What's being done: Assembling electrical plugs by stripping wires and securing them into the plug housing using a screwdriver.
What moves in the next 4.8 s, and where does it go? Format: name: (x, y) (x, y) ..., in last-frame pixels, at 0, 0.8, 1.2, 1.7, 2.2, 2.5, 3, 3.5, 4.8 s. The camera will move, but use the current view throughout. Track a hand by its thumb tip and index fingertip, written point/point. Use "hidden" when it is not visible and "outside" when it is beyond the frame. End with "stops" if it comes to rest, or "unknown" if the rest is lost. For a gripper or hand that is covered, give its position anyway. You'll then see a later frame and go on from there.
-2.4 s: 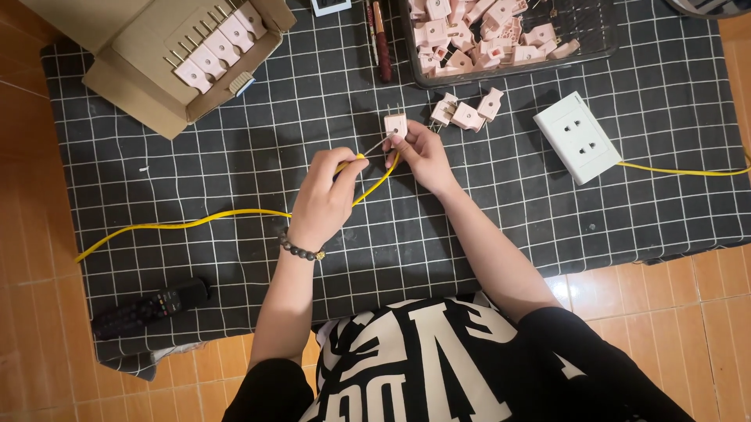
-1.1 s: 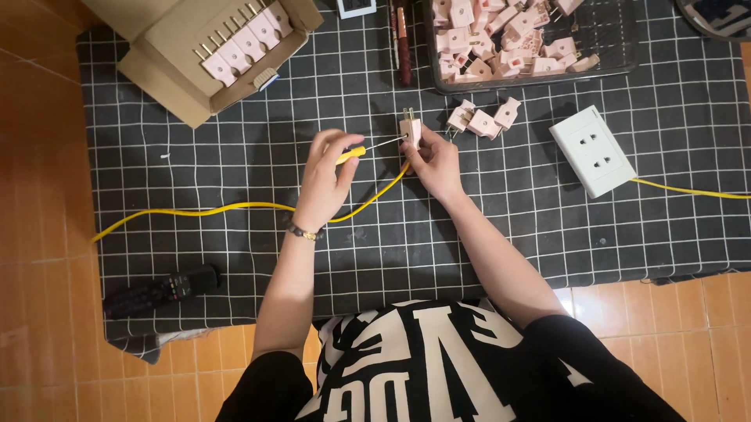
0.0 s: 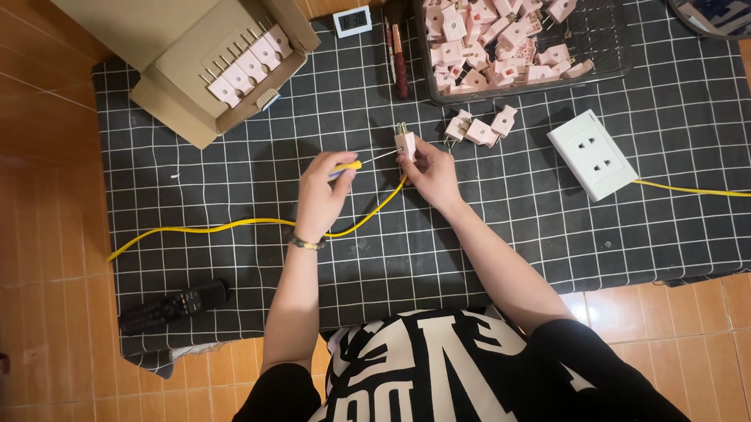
yellow-handled screwdriver: (358, 164) (361, 167) (327, 150) (327, 156) (327, 156) (328, 156) (360, 169) (361, 171) (353, 166)
pink plug housing base: (407, 145) (408, 145) (411, 141) (398, 159) (397, 158) (408, 145) stops
pink plug housing cover: (404, 145) (404, 144) (412, 140) (395, 159) (393, 159) (408, 143) (408, 144) (405, 144) (400, 147)
left hand: (351, 166)/(353, 155) (349, 161)/(353, 166) (320, 156)/(317, 149) (397, 180)/(389, 148) (386, 170)/(385, 147) (320, 167)/(322, 150) (362, 176)/(358, 164) (361, 178)/(360, 169) (341, 160)/(346, 165)
right hand: (402, 157)/(407, 133) (401, 156)/(409, 132) (405, 152)/(405, 131) (400, 151)/(387, 143) (402, 153)/(388, 146) (418, 139)/(401, 136) (419, 138)/(403, 137) (418, 139)/(400, 134) (411, 142)/(402, 129)

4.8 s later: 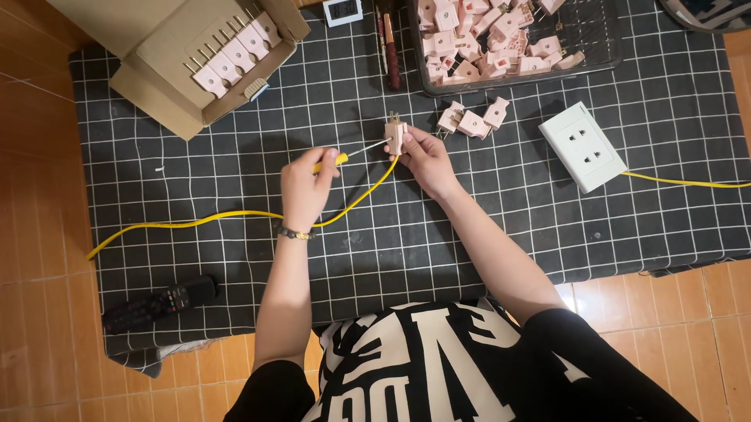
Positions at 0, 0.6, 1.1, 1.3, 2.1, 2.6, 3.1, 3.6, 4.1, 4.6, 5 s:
yellow-handled screwdriver: (346, 157) (323, 147) (323, 147) (323, 147) (323, 147) (323, 147) (323, 147) (323, 147) (321, 148) (333, 148) (353, 165)
pink plug housing base: (397, 138) (388, 148) (402, 146) (408, 143) (408, 146) (411, 142) (413, 153) hidden hidden hidden hidden
pink plug housing cover: (393, 138) (384, 148) (367, 151) (357, 152) (351, 157) stops
brass plug prong: hidden hidden hidden hidden hidden hidden (383, 135) (389, 136) (394, 131) (396, 135) (402, 137)
brass plug prong: hidden hidden hidden hidden hidden hidden (377, 136) (383, 137) (388, 133) (393, 136) (398, 137)
left hand: (334, 151)/(339, 157) (374, 163)/(368, 135) (364, 161)/(366, 141) (355, 156)/(356, 141) (353, 160)/(349, 144) (397, 185)/(395, 168) (385, 171)/(383, 163) (388, 174)/(384, 164) (323, 160)/(317, 146) (331, 152)/(332, 135) (352, 172)/(358, 156)
right hand: (405, 134)/(395, 120) (392, 145)/(384, 126) (394, 146)/(390, 126) (402, 140)/(402, 127) (398, 142)/(403, 132) (404, 143)/(410, 129) (391, 151)/(389, 138) (399, 141)/(396, 133) (402, 140)/(401, 131) (409, 135)/(403, 128) (413, 131)/(405, 127)

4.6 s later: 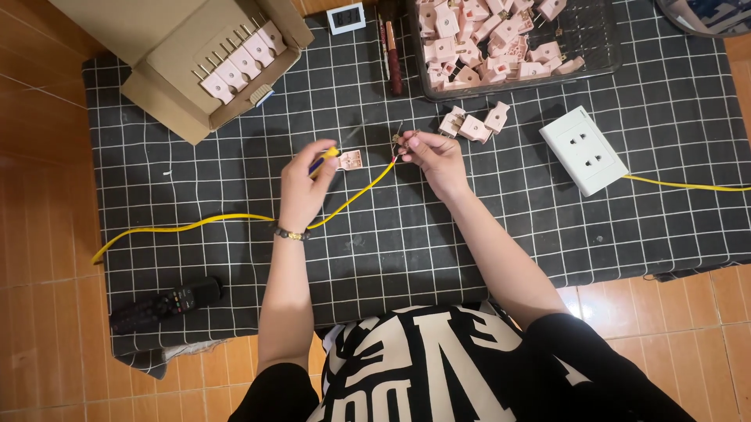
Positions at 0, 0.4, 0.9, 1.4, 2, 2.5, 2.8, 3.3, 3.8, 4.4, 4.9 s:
yellow-handled screwdriver: (336, 151) (355, 168) (355, 168) (356, 166) (356, 165) (357, 171) (355, 162) (380, 181) (380, 180) (380, 176) (385, 186)
brass plug prong: (398, 138) (403, 141) (404, 142) (406, 140) (407, 138) (406, 138) (404, 136) (395, 140) (393, 143) (394, 143) (383, 163)
left hand: (334, 155)/(335, 138) (354, 174)/(360, 159) (352, 173)/(360, 160) (347, 169)/(354, 161) (349, 169)/(354, 160) (347, 169)/(352, 177) (369, 175)/(357, 156) (376, 185)/(373, 175) (376, 183)/(373, 175) (377, 181)/(374, 171) (381, 189)/(381, 181)
right hand: (410, 138)/(404, 132) (414, 135)/(406, 131) (411, 137)/(405, 134) (405, 145)/(401, 141) (405, 143)/(401, 142) (406, 143)/(402, 140) (406, 140)/(401, 135) (409, 139)/(406, 139) (395, 150)/(400, 146) (388, 159)/(392, 155) (404, 144)/(391, 146)

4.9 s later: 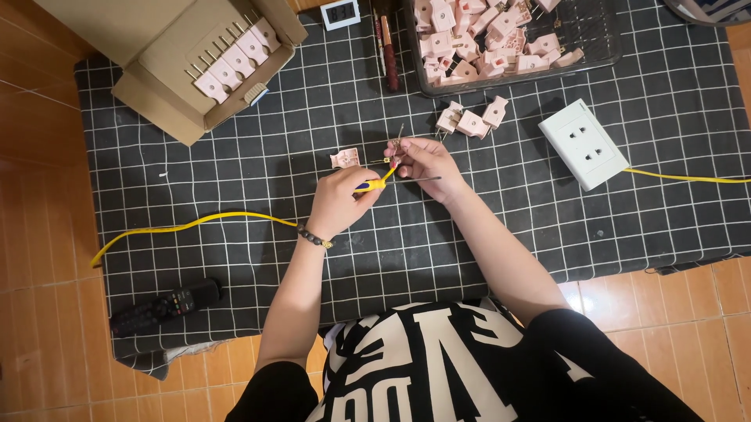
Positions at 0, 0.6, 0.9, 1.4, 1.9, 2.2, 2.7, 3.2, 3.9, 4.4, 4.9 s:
yellow-handled screwdriver: (383, 184) (371, 170) (352, 165) (351, 166) (349, 164) (350, 169) (353, 163) (333, 165) (364, 176) (365, 175) (371, 179)
yellow cable: (248, 213) (250, 213) (249, 214) (250, 214) (250, 215) (250, 215) (251, 213) (246, 217) (230, 228) stops
brass plug prong: (399, 137) (406, 142) (405, 142) (405, 141) (403, 141) (403, 141) (405, 139) (399, 145) (383, 167) (383, 167) (387, 172)
left hand: (379, 187)/(378, 179) (368, 179)/(367, 164) (349, 172)/(349, 161) (343, 175)/(347, 161) (339, 168)/(342, 155) (336, 161)/(342, 174) (343, 165)/(347, 155) (352, 169)/(350, 157) (376, 173)/(375, 170) (375, 173)/(373, 170) (381, 178)/(379, 176)
right hand: (402, 141)/(388, 143) (408, 139)/(398, 138) (409, 139)/(400, 139) (406, 137)/(401, 137) (400, 142)/(399, 143) (400, 144)/(399, 143) (403, 141)/(402, 141) (398, 146)/(396, 147) (382, 165)/(380, 164) (383, 167)/(382, 168) (388, 164)/(388, 165)

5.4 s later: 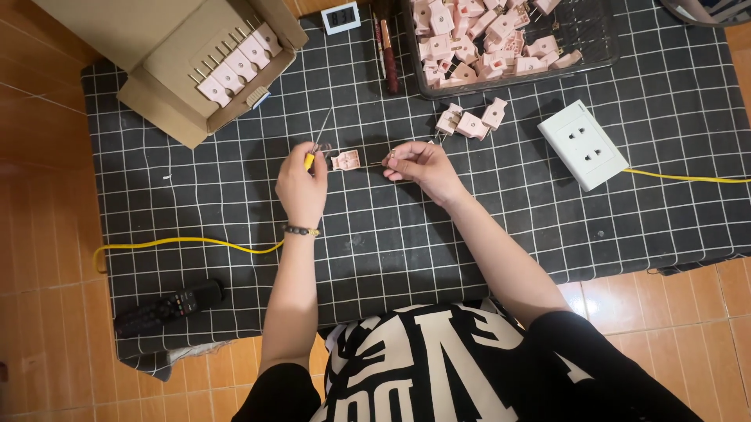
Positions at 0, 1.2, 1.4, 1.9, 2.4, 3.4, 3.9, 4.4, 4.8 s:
pink plug housing base: (431, 148) (431, 148) (431, 148) (431, 148) (431, 148) (430, 151) (405, 161) (391, 172) (392, 171)
brass plug prong: (388, 162) (378, 173) (377, 172) stops
left hand: (318, 153)/(314, 147) (371, 175)/(378, 168) stops
right hand: (389, 163)/(388, 157) (382, 176)/(377, 161) (383, 176)/(378, 165) (380, 176)/(377, 163) (378, 176)/(383, 168) (421, 160)/(432, 138) (396, 176)/(397, 147) (384, 189)/(382, 154) (383, 189)/(381, 159)

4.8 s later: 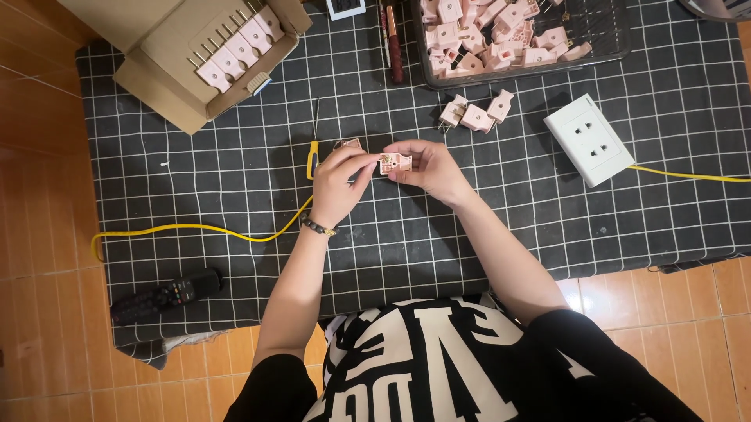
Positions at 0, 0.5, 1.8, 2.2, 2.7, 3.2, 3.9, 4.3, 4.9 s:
yellow-handled screwdriver: (315, 142) (315, 142) (359, 156) (361, 158) stops
pink plug housing base: (395, 163) (398, 165) (415, 138) (413, 138) (415, 142) stops
brass plug prong: (383, 158) (384, 158) (402, 133) stops
left hand: (375, 160)/(380, 156) (375, 162)/(381, 159) (360, 164)/(358, 153) (362, 165)/(362, 153) (363, 162)/(358, 153) (360, 162)/(360, 142) (362, 163)/(368, 144) (363, 164)/(368, 141) (360, 163)/(365, 151)
right hand: (386, 181)/(385, 151) (389, 167)/(389, 150) (407, 138)/(411, 123) (406, 139)/(408, 125) (408, 142)/(405, 127) stops

